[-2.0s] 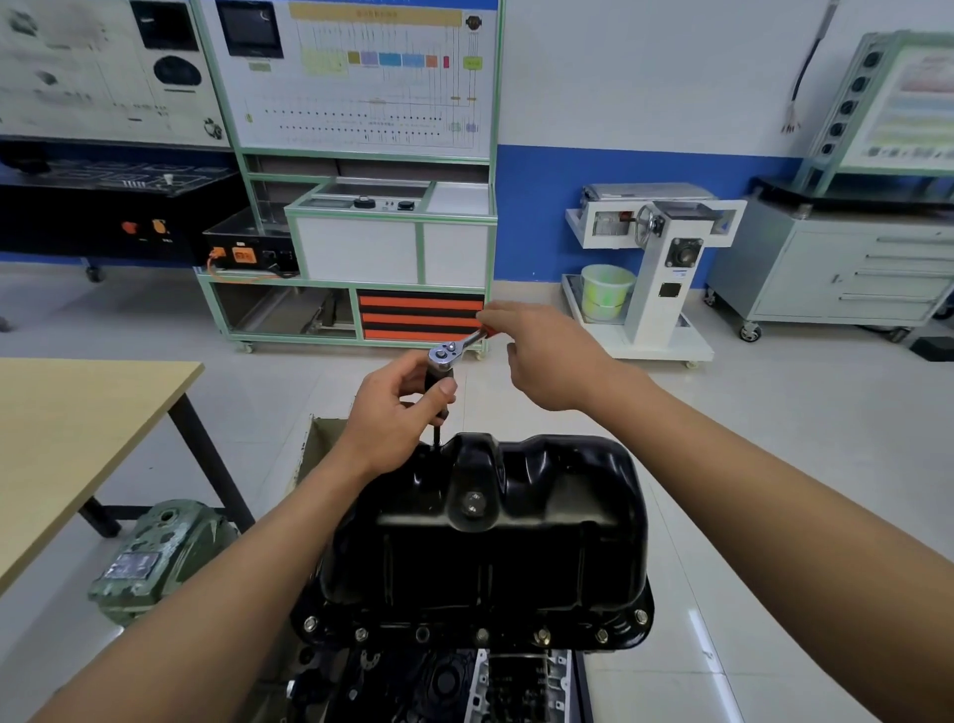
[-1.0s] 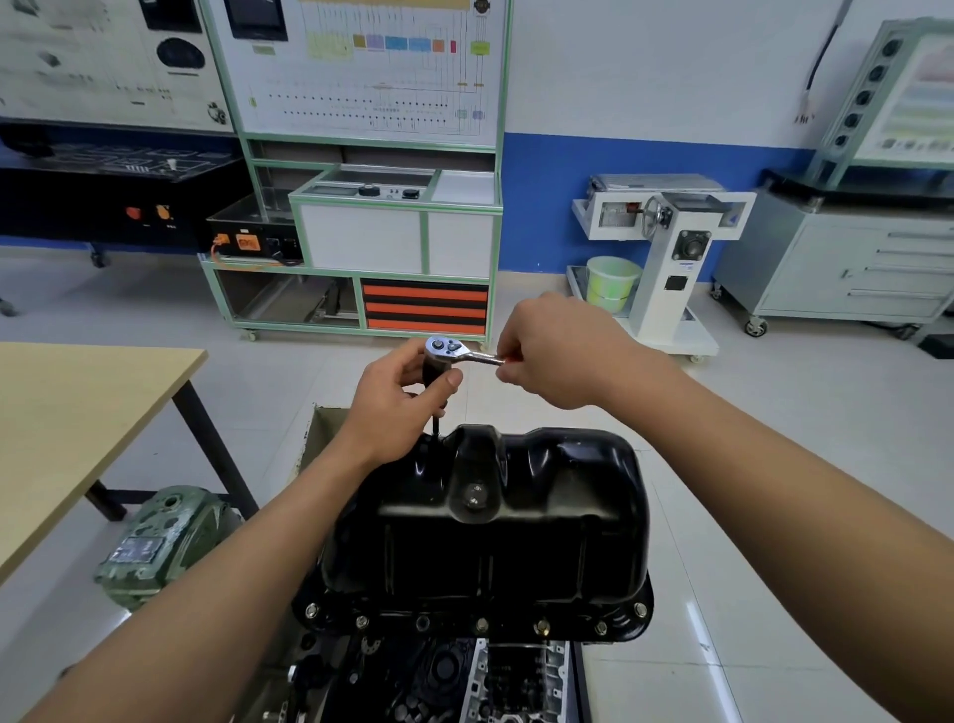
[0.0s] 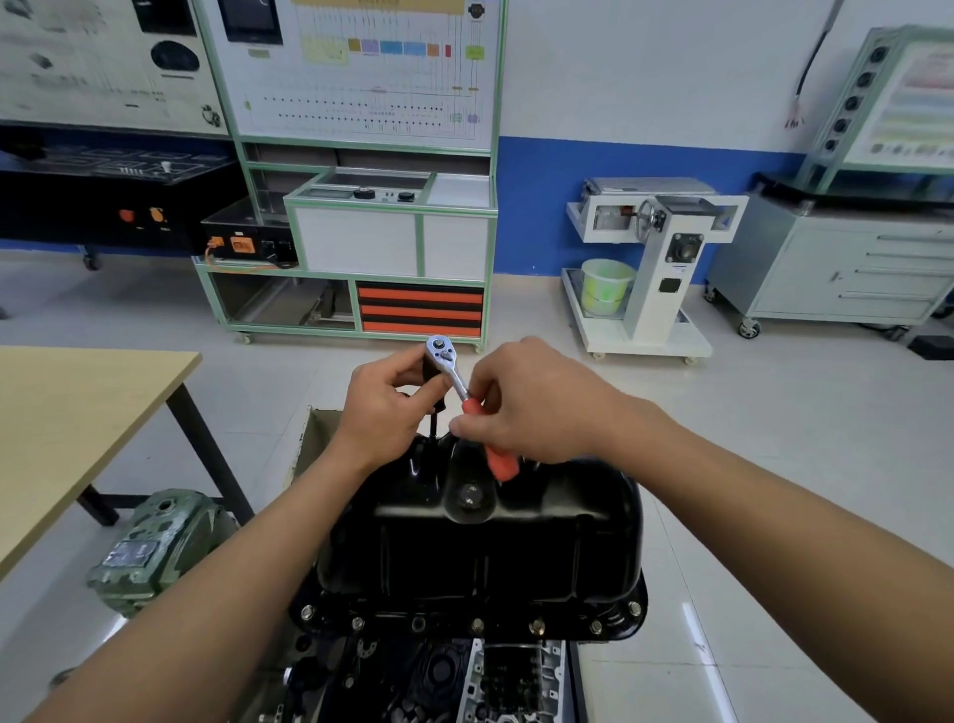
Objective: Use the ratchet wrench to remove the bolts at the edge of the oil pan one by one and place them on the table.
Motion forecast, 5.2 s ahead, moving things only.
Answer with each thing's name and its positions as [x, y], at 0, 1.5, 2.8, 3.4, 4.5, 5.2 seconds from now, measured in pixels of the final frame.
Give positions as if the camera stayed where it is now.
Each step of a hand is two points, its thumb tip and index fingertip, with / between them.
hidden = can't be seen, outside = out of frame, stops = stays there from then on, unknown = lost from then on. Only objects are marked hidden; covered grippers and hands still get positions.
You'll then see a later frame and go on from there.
right hand: [455, 419]/[491, 422] [480, 401]/[491, 402] [509, 366]/[518, 361] [470, 404]/[498, 412] [458, 411]/[480, 408] [526, 338]/[482, 338]

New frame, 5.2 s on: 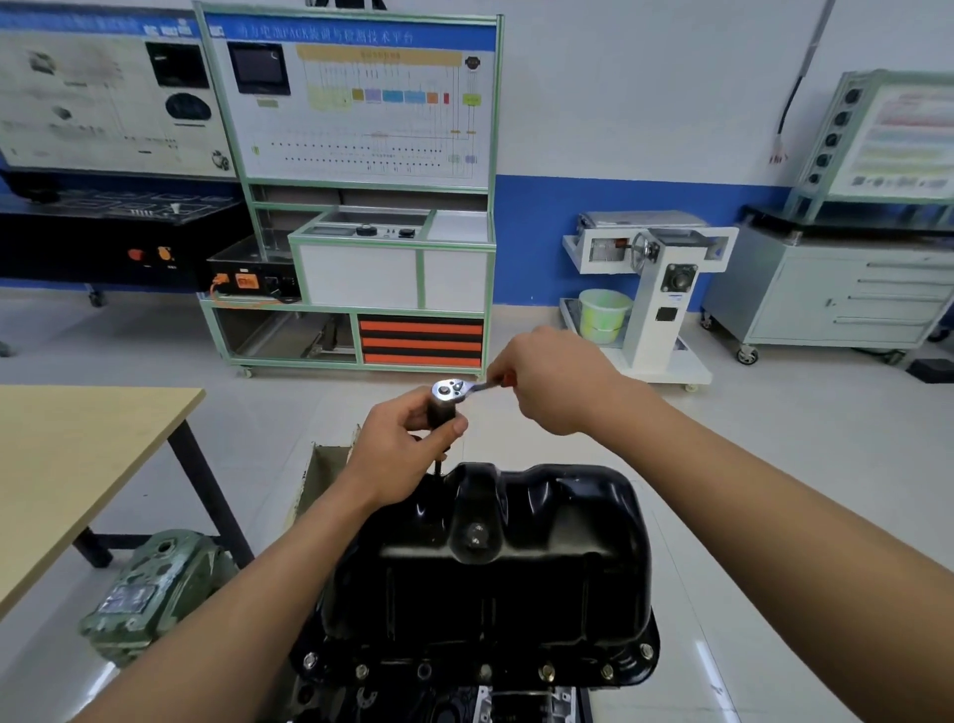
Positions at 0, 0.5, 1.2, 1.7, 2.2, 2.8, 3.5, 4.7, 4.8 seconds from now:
left hand: [460, 421]/[464, 410] [461, 413]/[470, 400] [461, 415]/[467, 398] [452, 403]/[461, 392] [451, 398]/[459, 396] [454, 408]/[459, 404] [451, 405]/[459, 398] [460, 416]/[459, 406] [460, 416]/[459, 402]
right hand: [529, 375]/[486, 376] [513, 387]/[509, 381] [486, 423]/[514, 430] [510, 380]/[470, 362] [487, 408]/[487, 403] [495, 444]/[481, 434] [511, 388]/[484, 371] [511, 389]/[462, 347] [504, 389]/[477, 361]

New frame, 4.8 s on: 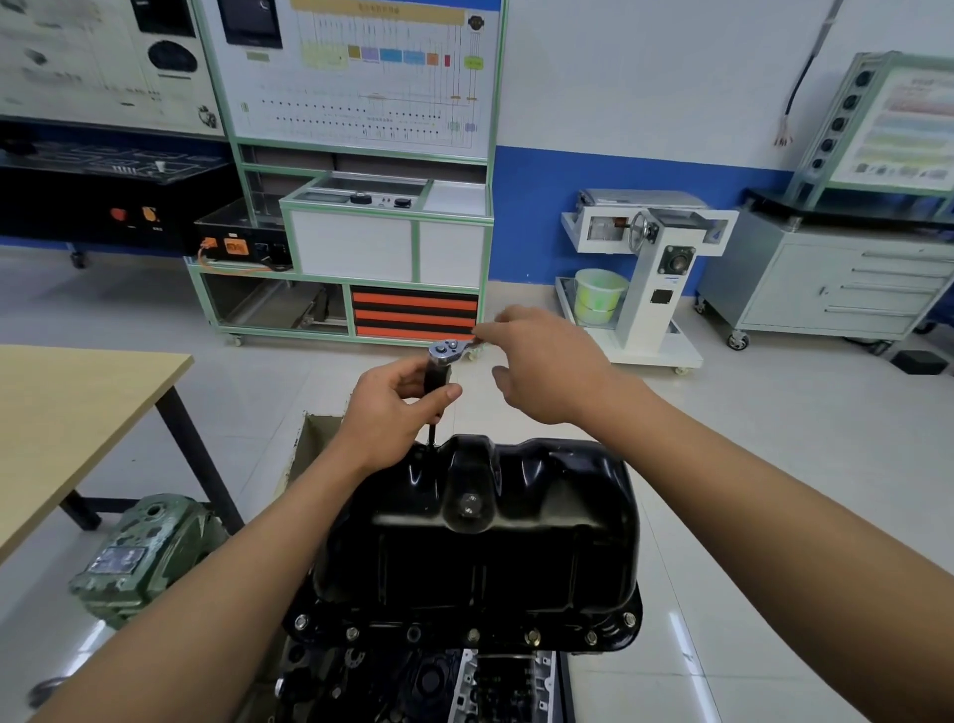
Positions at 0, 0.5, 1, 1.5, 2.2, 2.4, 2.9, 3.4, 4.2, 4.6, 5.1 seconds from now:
ratchet wrench with red handle and socket extension: [446, 358] [450, 377] [442, 365] [448, 369] [456, 369] [451, 367] [465, 361] [465, 351] [475, 353] [427, 306] [89, 312]
left hand: [455, 388]/[454, 374] [451, 385]/[455, 371] [457, 398]/[455, 383] [452, 385]/[456, 376] [456, 393]/[461, 378] [461, 397]/[463, 387] [420, 406]/[433, 409] [403, 435]/[437, 453] [422, 445]/[432, 446] [350, 429]/[354, 429] outside
right hand: [501, 362]/[474, 333] [454, 423]/[444, 398] [525, 361]/[451, 334] [464, 393]/[465, 376] [523, 355]/[468, 345] [478, 379]/[458, 345] [459, 364]/[467, 353] [465, 356]/[471, 346] [476, 343]/[476, 330] [427, 293]/[426, 282] [96, 304]/[103, 299]

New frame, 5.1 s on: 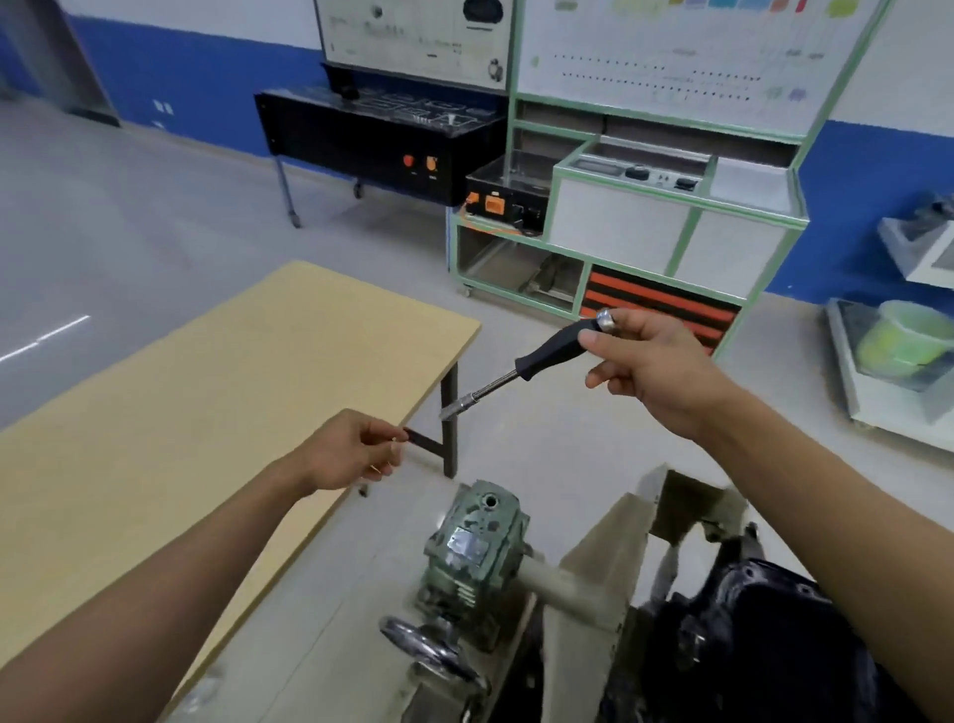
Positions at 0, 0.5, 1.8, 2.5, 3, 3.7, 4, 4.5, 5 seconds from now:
ratchet wrench with red handle and socket extension: [566, 344] [349, 431] [775, 352] outside outside outside outside outside outside
left hand: [392, 447]/[404, 447] [208, 538]/[218, 551] [762, 404]/[769, 388] outside outside outside outside outside outside
right hand: [579, 339]/[580, 332] [355, 426]/[361, 420] [758, 367]/[773, 360] outside outside outside outside outside outside

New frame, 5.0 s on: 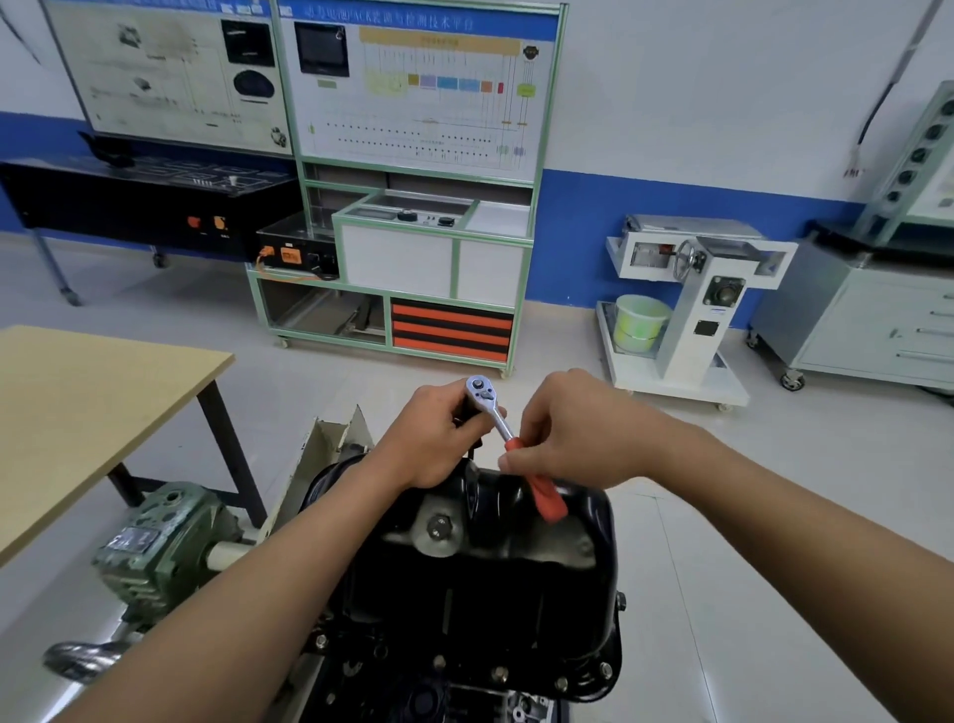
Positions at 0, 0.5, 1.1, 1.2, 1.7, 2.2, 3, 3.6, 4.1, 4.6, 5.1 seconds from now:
ratchet wrench with red handle and socket extension: [492, 411] [496, 393] [497, 414] [490, 416] [491, 398] [484, 396] [483, 399] [486, 405] [504, 442] [487, 402] [483, 407]
left hand: [499, 411]/[500, 417] [506, 413]/[507, 411] [495, 416]/[494, 424] [485, 422]/[486, 427] [509, 424]/[506, 413] [507, 429]/[498, 433] [507, 428]/[496, 432] [503, 431]/[500, 433] [503, 429]/[517, 433] [505, 424]/[498, 438] [503, 430]/[498, 426]
right hand: [497, 458]/[544, 468] [562, 383]/[557, 385] [494, 425]/[553, 443] [484, 433]/[542, 450] [541, 386]/[511, 386] [496, 406]/[492, 401] [480, 399]/[516, 396] [497, 408]/[498, 408] [468, 396]/[520, 424] [479, 404]/[512, 397] [506, 398]/[511, 390]

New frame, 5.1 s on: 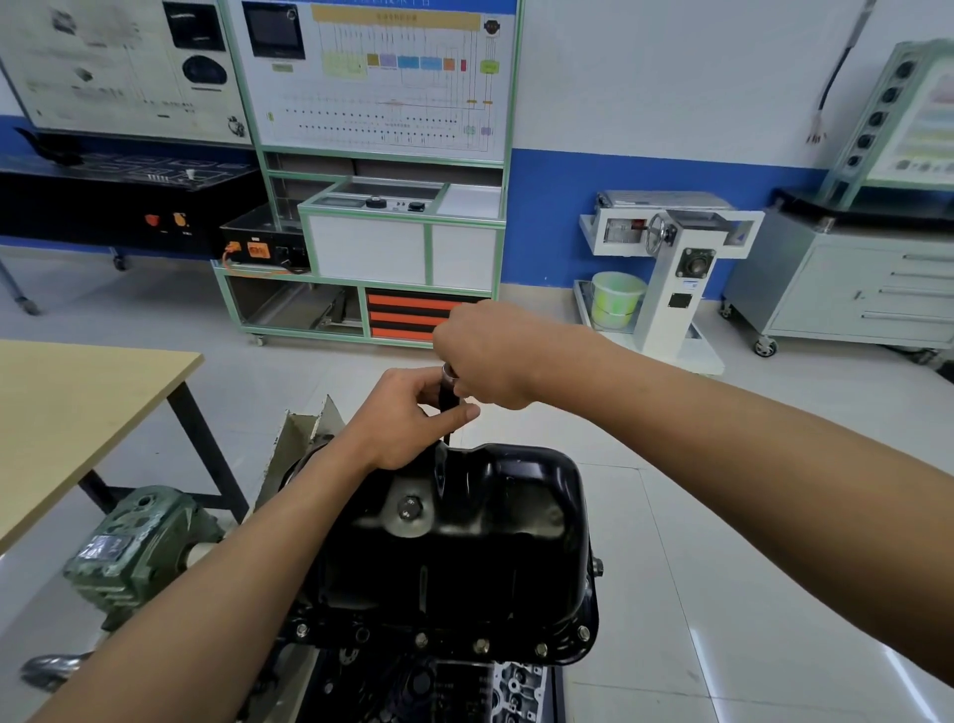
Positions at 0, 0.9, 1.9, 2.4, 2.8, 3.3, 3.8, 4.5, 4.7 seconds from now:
ratchet wrench with red handle and socket extension: [449, 386] [463, 410] [450, 380] [453, 384] [445, 386] [446, 379] [461, 391] [457, 364] [459, 365]
right hand: [471, 375]/[472, 366] [438, 373]/[474, 381] [477, 363]/[471, 373] [446, 386]/[477, 376] [471, 358]/[468, 358] [476, 363]/[446, 382] [445, 436]/[485, 432] [516, 322]/[484, 324] [508, 323]/[481, 310]

